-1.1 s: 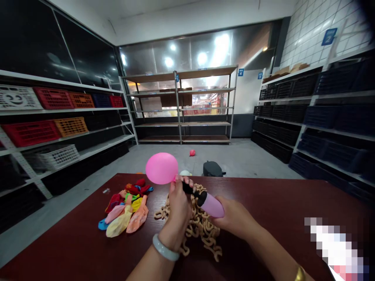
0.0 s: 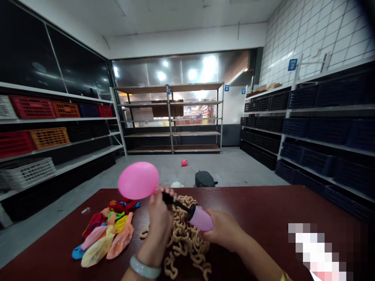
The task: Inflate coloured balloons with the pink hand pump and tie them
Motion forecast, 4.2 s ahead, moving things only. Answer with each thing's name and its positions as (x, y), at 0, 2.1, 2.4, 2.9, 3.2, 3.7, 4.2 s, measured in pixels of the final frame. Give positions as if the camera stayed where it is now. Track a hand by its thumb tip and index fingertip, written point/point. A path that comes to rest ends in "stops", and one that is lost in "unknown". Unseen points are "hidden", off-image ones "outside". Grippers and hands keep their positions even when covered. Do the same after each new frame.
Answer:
pink balloon: (138, 180) (152, 180) (122, 180) (133, 179) (150, 183) (114, 184) (153, 178)
left hand: (163, 186)/(161, 192) (179, 191)/(181, 195) (154, 182)/(154, 188) (163, 186)/(164, 190) (180, 191)/(181, 197) (147, 182)/(147, 186) (180, 191)/(181, 197)
right hand: (202, 235)/(202, 221) (204, 233)/(205, 220) (205, 242)/(201, 227) (207, 241)/(206, 226) (204, 237)/(204, 223) (209, 247)/(205, 232) (206, 238)/(204, 225)

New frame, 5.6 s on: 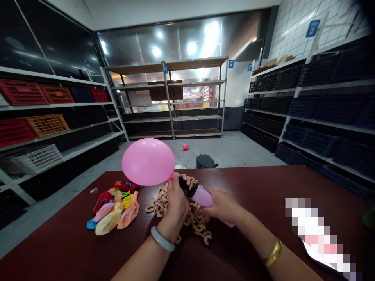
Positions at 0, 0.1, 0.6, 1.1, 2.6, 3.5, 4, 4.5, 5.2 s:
pink balloon: (148, 162) (149, 162) (95, 166) (139, 161) (106, 164) (142, 163) (103, 164) (128, 164) (114, 165)
left hand: (179, 172)/(180, 177) (176, 170)/(177, 176) (144, 163)/(145, 167) (178, 172)/(179, 176) (149, 166)/(148, 171) (179, 172)/(178, 177) (144, 166)/(144, 171) (169, 170)/(169, 175) (156, 166)/(154, 173)

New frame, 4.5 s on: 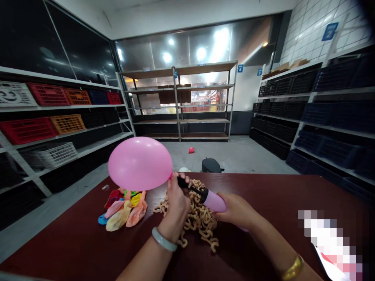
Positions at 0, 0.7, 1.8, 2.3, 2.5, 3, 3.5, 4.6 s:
pink balloon: (141, 163) (127, 163) (152, 164) (151, 164) (158, 157) (172, 153) (230, 161) (180, 133)
pink hand pump: (214, 201) (209, 205) (213, 199) (213, 202) (223, 194) (237, 190) (252, 206) (252, 206)
left hand: (178, 171)/(178, 176) (165, 167)/(163, 173) (188, 176)/(188, 178) (181, 172)/(182, 176) (179, 171)/(179, 173) (189, 172)/(187, 180) (223, 198)/(216, 207) (181, 170)/(177, 173)
right hand: (215, 215)/(215, 204) (211, 222)/(210, 208) (214, 208)/(205, 183) (215, 212)/(205, 193) (225, 202)/(217, 185) (233, 193)/(230, 183) (219, 194)/(216, 193) (194, 177)/(193, 178)

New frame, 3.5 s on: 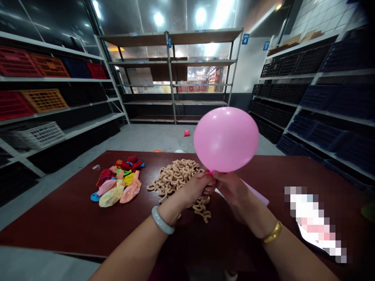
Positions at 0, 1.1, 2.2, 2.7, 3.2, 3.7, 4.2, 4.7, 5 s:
pink balloon: (226, 140) (172, 107) (164, 124) (185, 129) (186, 132) (212, 125) (196, 118) (204, 131) (208, 124)
beige tie cord: hidden (186, 153) (180, 152) (181, 151) (167, 155) (186, 156) (200, 155) (196, 159) (196, 166)
left hand: (217, 176)/(209, 184) (173, 148)/(169, 151) (175, 149)/(176, 153) (187, 152)/(187, 157) (185, 154)/(180, 154) (200, 155)/(191, 155) (199, 154)/(194, 156) (200, 157)/(200, 157) (203, 161)/(203, 161)
right hand: (213, 172)/(209, 171) (188, 156)/(187, 157) (182, 149)/(183, 154) (177, 141)/(180, 149) (185, 155)/(188, 168) (186, 158)/(184, 160) (199, 149)/(197, 156) (198, 163)/(194, 164) (203, 162)/(200, 160)

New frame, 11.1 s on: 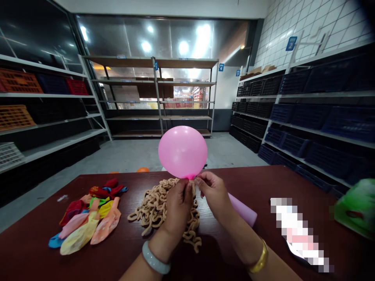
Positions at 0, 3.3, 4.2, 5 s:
pink hand pump: (238, 205) hidden (225, 200) (196, 192)
peach balloon: (107, 224) (135, 174) (152, 174) (151, 175)
left hand: (191, 184)/(194, 186) (155, 173)/(166, 177) (155, 168)/(156, 168) (155, 170)/(157, 171)
right hand: (195, 178)/(196, 181) (156, 164)/(157, 168) (202, 182)/(206, 177) (196, 200)/(196, 185)

